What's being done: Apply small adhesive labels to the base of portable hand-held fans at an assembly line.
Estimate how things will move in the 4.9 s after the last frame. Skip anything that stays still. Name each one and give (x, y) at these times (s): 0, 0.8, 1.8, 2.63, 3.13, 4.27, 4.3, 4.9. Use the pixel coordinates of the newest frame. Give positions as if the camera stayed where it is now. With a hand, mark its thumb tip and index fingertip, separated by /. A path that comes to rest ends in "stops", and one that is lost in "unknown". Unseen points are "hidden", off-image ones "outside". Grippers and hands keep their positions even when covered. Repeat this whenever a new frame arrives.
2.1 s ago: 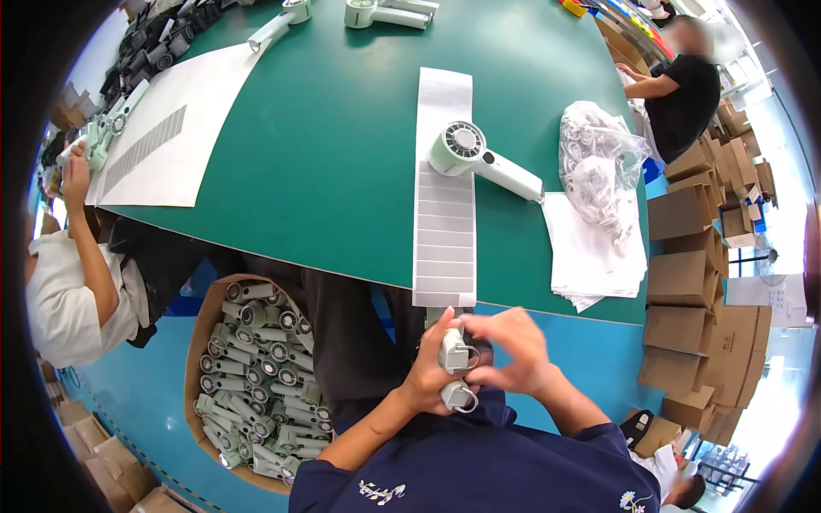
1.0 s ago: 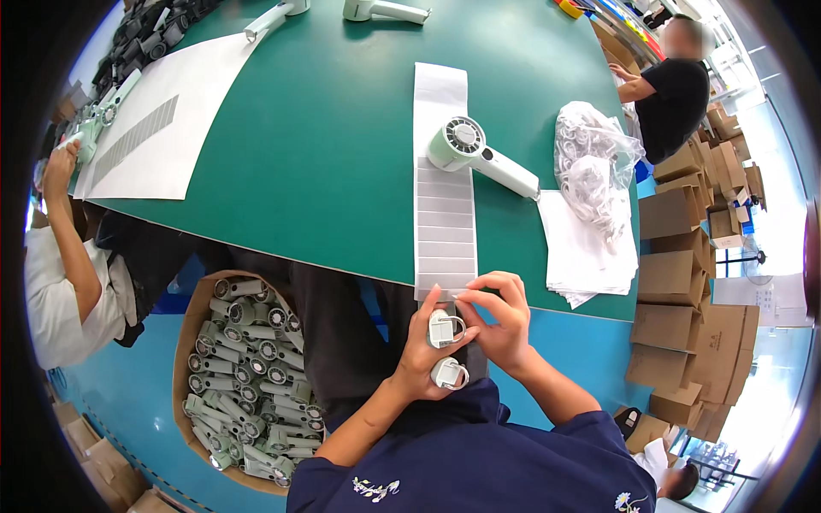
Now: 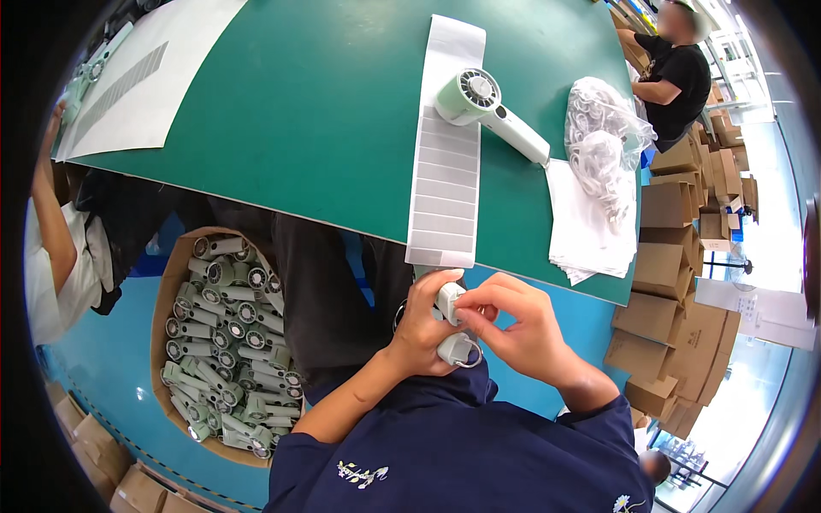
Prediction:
right hand: (462, 315)/(464, 304) (462, 303)/(466, 294) (467, 362)/(465, 350) (460, 352)/(460, 343) stops

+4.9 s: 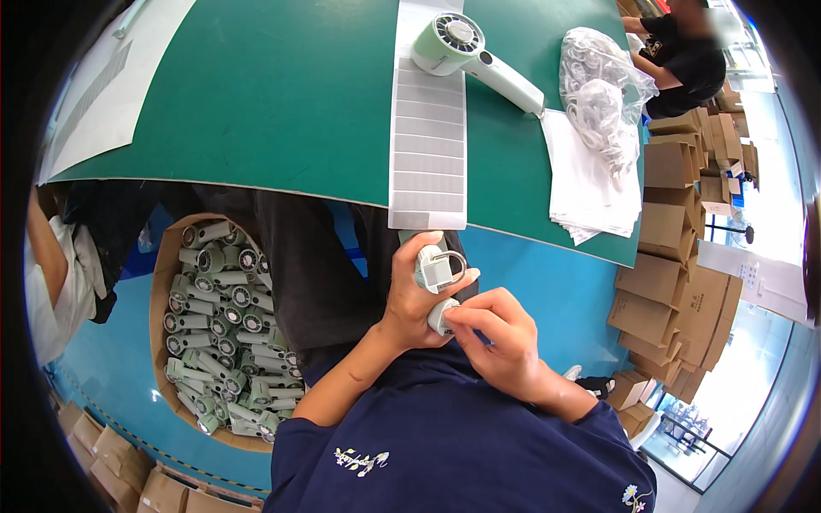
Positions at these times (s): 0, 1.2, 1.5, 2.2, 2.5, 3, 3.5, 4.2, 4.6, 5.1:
pair of mint hand-held fans: (437, 290) outside outside outside outside stops
pair of mint hand-held fans: hidden hidden hidden hidden hidden hidden hidden (256, 333) (266, 334) (280, 303)
left hand: (465, 309)/(473, 276) outside outside outside outside (231, 368)/(231, 368) (284, 329)/(269, 326) (257, 325)/(235, 331) (266, 322)/(263, 329) (293, 304)/(291, 295)
right hand: (451, 323)/(452, 313) (498, 206)/(497, 203) (496, 210)/(495, 206) (507, 203)/(509, 196) (503, 194)/(507, 187) (530, 179)/(528, 170) (548, 172)/(547, 159) (549, 180)/(548, 170) (544, 184)/(542, 174) (545, 179)/(545, 169)

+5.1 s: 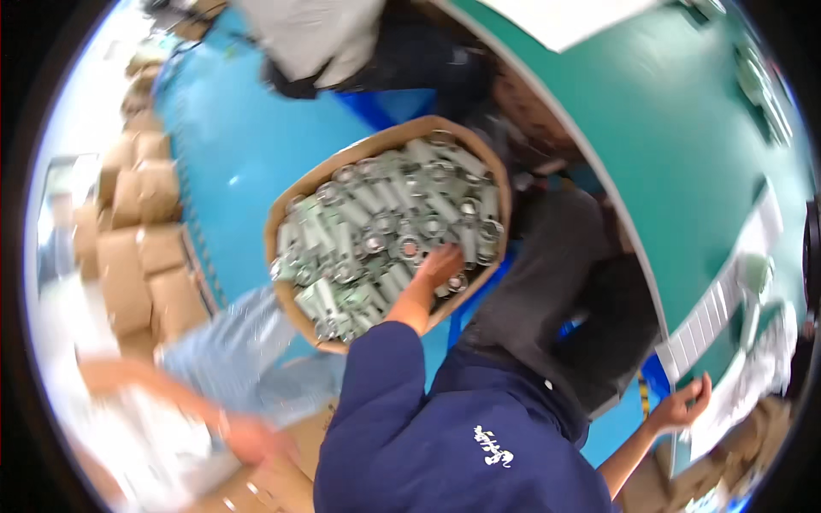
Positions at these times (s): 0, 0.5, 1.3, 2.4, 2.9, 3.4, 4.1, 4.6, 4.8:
pair of mint hand-held fans: (443, 254) (452, 240) (625, 414) (595, 404) (585, 394) (606, 389) (604, 386) (608, 395) (608, 396)
small grey adhesive label: hidden hidden hidden hidden hidden (653, 345) (656, 391) (647, 395) (646, 392)
left hand: (451, 265)/(457, 258) (447, 255)/(445, 233) (604, 422)/(638, 400) (589, 427)/(618, 416) (584, 420)/(612, 406) (597, 416)/(627, 403) (596, 415)/(627, 398) (602, 422)/(627, 400) (604, 421)/(627, 400)
right hand: (701, 383)/(707, 375) (694, 399)/(700, 389) (627, 427)/(660, 424) (658, 393)/(677, 385) (647, 353)/(661, 348) (648, 356)/(659, 352) (650, 391)/(662, 393) (644, 403)/(650, 399) (643, 401)/(650, 396)

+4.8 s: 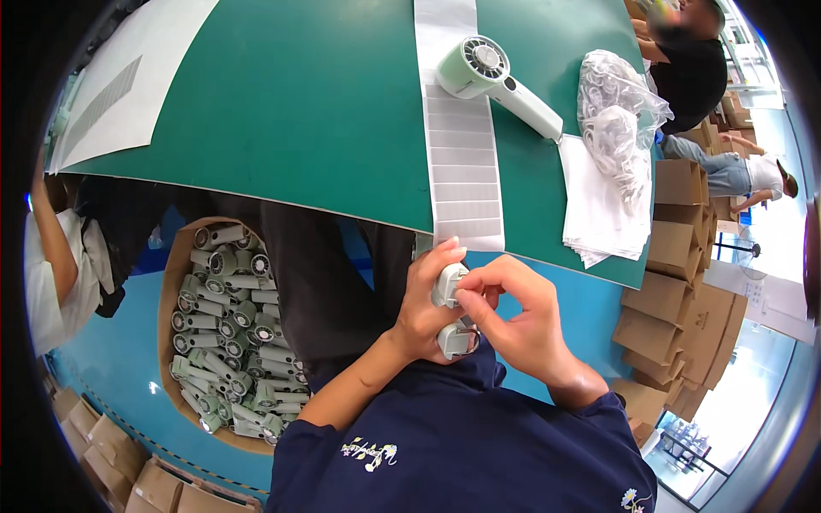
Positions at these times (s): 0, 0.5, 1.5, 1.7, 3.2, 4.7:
right hand: (463, 296)/(464, 286) (464, 294)/(465, 284) (459, 293)/(466, 282) (466, 275)/(475, 266) (473, 339)/(476, 329) (465, 342)/(468, 332)

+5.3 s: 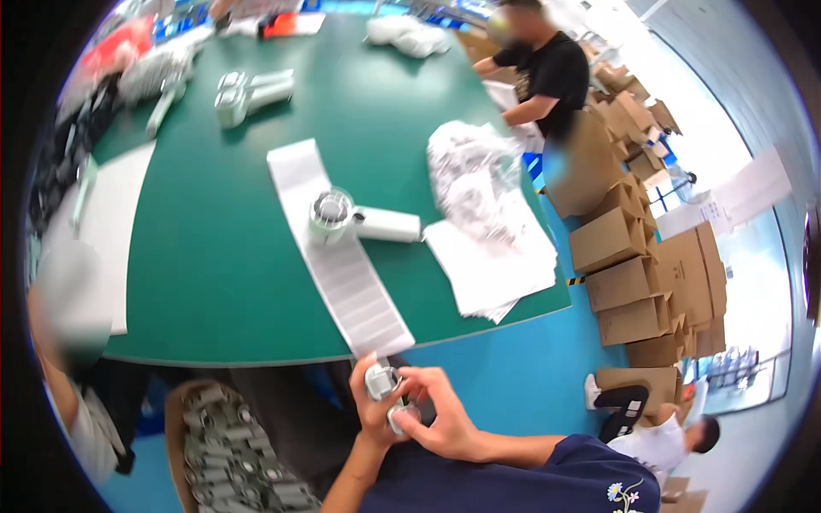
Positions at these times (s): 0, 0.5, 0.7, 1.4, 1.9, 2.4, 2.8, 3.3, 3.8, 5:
pair of mint hand-held fans: (390, 395) (361, 407) (286, 411) (214, 134) (232, 142) (245, 132) stops
pair of mint hand-held fans: hidden hidden hidden hidden hidden hidden hidden hidden (241, 437) (206, 423)
left hand: (414, 401)/(404, 381) (381, 430)/(363, 397) (304, 424)/(272, 389) (246, 140)/(253, 120) (266, 147)/(273, 126) (289, 147)/(288, 116) (143, 372)/(134, 359) (267, 449)/(257, 450) (256, 435)/(240, 426) (207, 410)/(209, 429)
right hand: (396, 416)/(402, 371) (388, 379)/(404, 331) (382, 328)/(389, 297) (389, 325)/(391, 307) (394, 324)/(393, 313) (393, 315)/(392, 309) (405, 308)/(403, 298) (433, 280)/(430, 264) (444, 275)/(441, 262) (450, 283)/(445, 273)

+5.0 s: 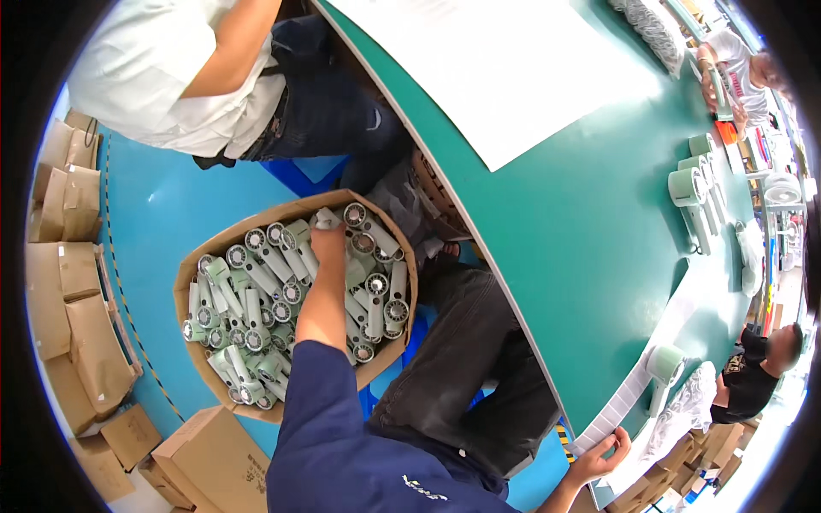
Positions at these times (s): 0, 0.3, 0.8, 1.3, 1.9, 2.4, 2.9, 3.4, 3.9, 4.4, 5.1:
pair of mint hand-held fans: (327, 224) (339, 257) (512, 498) (536, 487) (515, 487) (496, 472) (498, 470) (501, 469) (503, 471) (503, 471) (519, 477)
small grey adhesive label: hidden hidden hidden hidden hidden hidden (561, 424) (568, 422) (570, 421) (563, 443) (545, 493)
left hand: (344, 221)/(320, 228) (356, 266)/(332, 259) (506, 504)/(516, 493) (509, 507)/(521, 492) (496, 498)/(520, 486) (493, 493)/(517, 485) (494, 489)/(518, 483) (495, 492)/(519, 484) (497, 491)/(520, 486) (497, 491)/(520, 483) (516, 495)/(527, 483)
right hand: (613, 439)/(619, 431) (615, 447)/(621, 439) (545, 511)/(536, 500) (571, 491)/(579, 460) (545, 475)/(557, 455) (551, 433)/(566, 430) (558, 429)/(568, 430) (564, 428)/(570, 433) (563, 423)/(569, 429) (554, 447)/(565, 452) (546, 495)/(552, 489)

